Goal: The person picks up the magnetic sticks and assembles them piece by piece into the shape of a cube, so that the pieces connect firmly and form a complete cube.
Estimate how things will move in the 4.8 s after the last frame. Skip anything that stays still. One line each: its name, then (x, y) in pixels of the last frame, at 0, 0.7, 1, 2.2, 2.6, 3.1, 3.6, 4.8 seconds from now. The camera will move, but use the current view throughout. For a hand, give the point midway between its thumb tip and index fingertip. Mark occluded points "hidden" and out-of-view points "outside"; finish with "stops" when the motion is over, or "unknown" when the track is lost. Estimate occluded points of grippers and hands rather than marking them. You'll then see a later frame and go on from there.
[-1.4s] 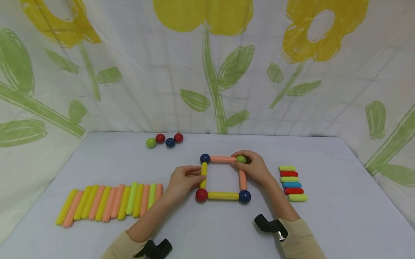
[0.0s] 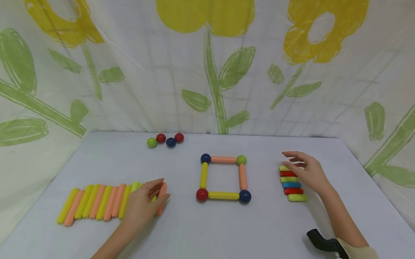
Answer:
long pink magnetic stick: (161, 199) (177, 201) (178, 200) (202, 173) (208, 171) (216, 174) (217, 179) (217, 179)
short lime-green magnetic stick: (286, 168) (286, 168) (286, 168) (260, 156) (251, 156) (235, 167) (233, 164) (232, 163)
left hand: (164, 188) (181, 198) (182, 199) (206, 171) (210, 169) (217, 174) (219, 176) (203, 167)
right hand: (281, 159) (281, 167) (282, 167) (254, 155) (244, 156) (229, 167) (227, 164) (235, 160)

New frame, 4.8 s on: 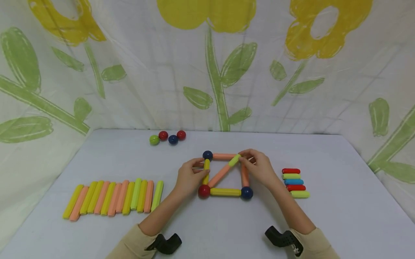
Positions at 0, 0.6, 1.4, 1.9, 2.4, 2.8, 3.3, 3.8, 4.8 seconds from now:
long lime-green magnetic stick: (157, 196) (157, 196) (157, 196) (157, 197) (157, 197) (171, 196) (173, 193) (192, 167) (205, 144)
left hand: (205, 164) (205, 166) (204, 168) (183, 168) (159, 180) (173, 192) (178, 190) (192, 157) (203, 138)

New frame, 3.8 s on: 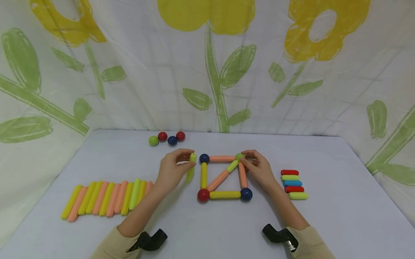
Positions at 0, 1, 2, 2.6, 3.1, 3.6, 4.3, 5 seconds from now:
long lime-green magnetic stick: (191, 168) (204, 145) stops
dark blue magnetic ball: (172, 140) (172, 140) (172, 141) (178, 145) (187, 130) (202, 131) (205, 132) (205, 132)
left hand: (191, 158) (202, 139) (171, 139) (175, 145) (184, 130) (199, 130) (203, 132) (177, 141)

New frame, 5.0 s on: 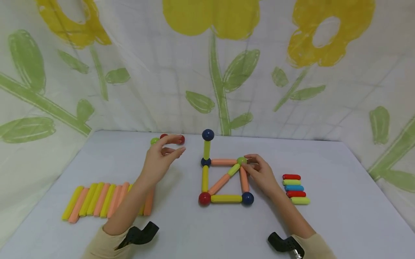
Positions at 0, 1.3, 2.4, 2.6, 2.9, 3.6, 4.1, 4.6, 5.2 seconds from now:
long pink magnetic stick: (149, 201) (165, 201) (186, 186) (198, 179) (213, 167) (239, 151) (246, 150) stops
left hand: (180, 144) (168, 196) (190, 183) (201, 177) (216, 165) (240, 146) (246, 145) (247, 142) (233, 129)
right hand: (241, 161) (243, 186) (245, 195) stops

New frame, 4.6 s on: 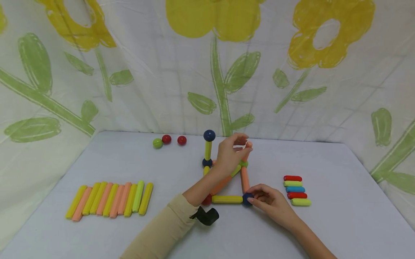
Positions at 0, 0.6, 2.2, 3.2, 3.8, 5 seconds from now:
red magnetic ball: (182, 140) (182, 140) (183, 141) (186, 135) (194, 119) (246, 135)
left hand: (247, 143) (234, 129) (186, 135) (187, 132) (195, 116) (245, 134)

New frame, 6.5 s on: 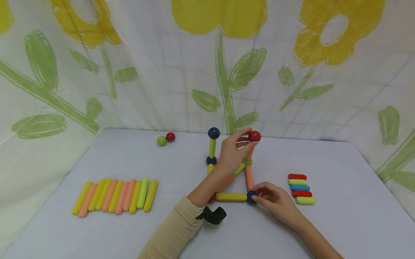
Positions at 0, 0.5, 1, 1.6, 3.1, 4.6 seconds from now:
long yellow magnetic stick: (150, 196) (150, 196) (150, 196) (150, 196) (173, 193) (211, 129)
left hand: (252, 136) (241, 145) (204, 166) (154, 185) (170, 191) (208, 127)

